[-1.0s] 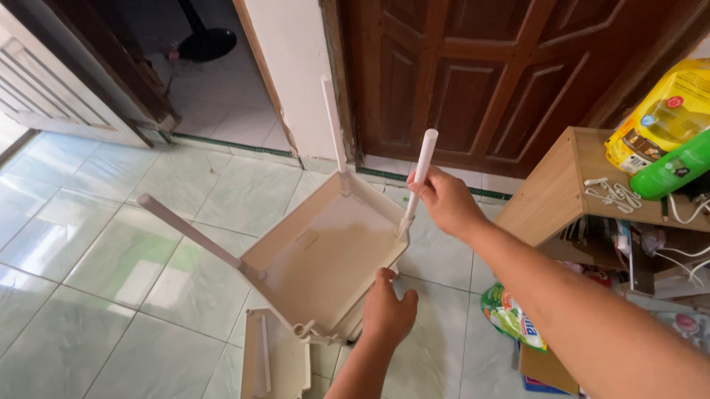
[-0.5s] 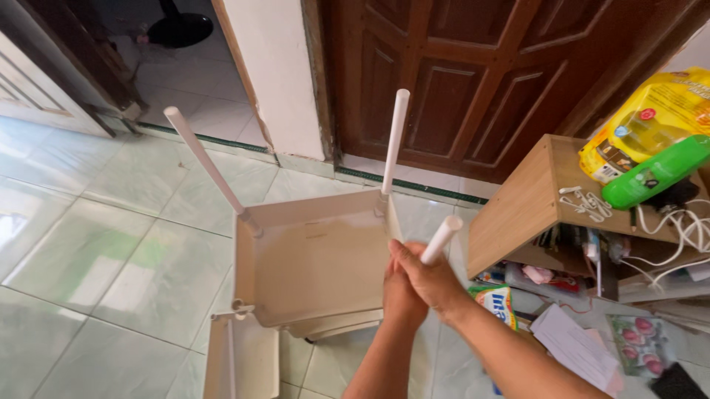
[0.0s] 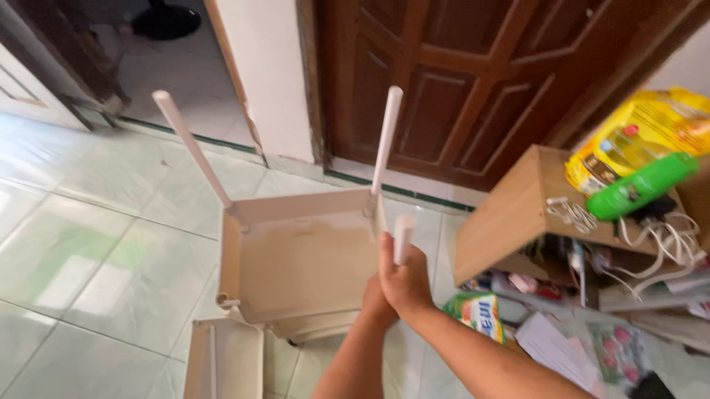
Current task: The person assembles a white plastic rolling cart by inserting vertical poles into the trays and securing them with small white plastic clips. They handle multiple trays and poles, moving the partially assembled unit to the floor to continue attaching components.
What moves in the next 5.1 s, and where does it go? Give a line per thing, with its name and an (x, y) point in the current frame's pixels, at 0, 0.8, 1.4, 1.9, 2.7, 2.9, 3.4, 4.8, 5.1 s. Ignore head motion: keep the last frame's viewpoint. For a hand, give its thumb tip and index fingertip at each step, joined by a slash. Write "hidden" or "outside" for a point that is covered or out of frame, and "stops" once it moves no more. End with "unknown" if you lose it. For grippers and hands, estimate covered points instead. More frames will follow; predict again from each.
white plastic rolling cart: (304, 260) (303, 249) (296, 258) (284, 252) (290, 234) (290, 234) (290, 234) (292, 200) (297, 199)
white plastic pole: (401, 249) (421, 238) (450, 235) (491, 230) (246, 361) (238, 360) (219, 359) stops
white plastic pole: (386, 142) (386, 142) (386, 142) (386, 142) (386, 142) (386, 142) (386, 142) (423, 169) (435, 182)
left hand: (413, 282)/(403, 269) (405, 276)/(404, 245) (392, 285)/(388, 264) (380, 290)/(352, 254) (185, 392)/(181, 375) (188, 369)/(189, 350) (299, 250)/(298, 233) (378, 220)/(373, 193) (384, 230)/(380, 196)
right hand: (388, 235)/(388, 261) (392, 245)/(427, 243) (402, 289)/(400, 282) (394, 273)/(398, 266) (246, 337)/(280, 316) (268, 345)/(284, 336) (366, 218)/(361, 212) (385, 220)/(384, 213) (390, 223)/(390, 219)

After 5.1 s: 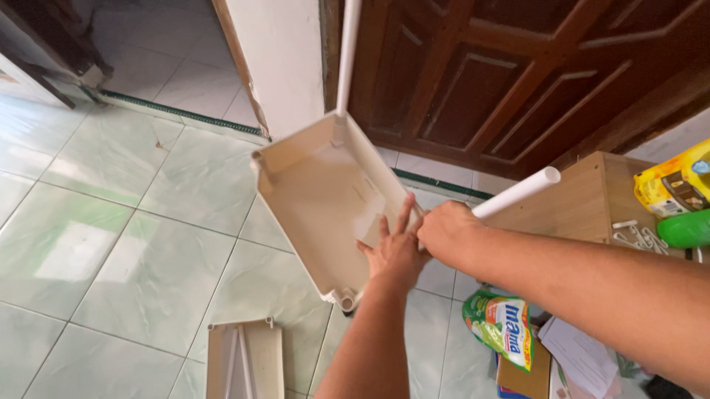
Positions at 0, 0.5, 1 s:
white plastic pole: (497, 203) (491, 185) (464, 176)
left hand: (435, 255)/(429, 213) (431, 243)/(427, 220) (437, 229)/(425, 200)
right hand: (440, 245)/(439, 238) (442, 227)/(442, 222) (433, 206)/(424, 205)

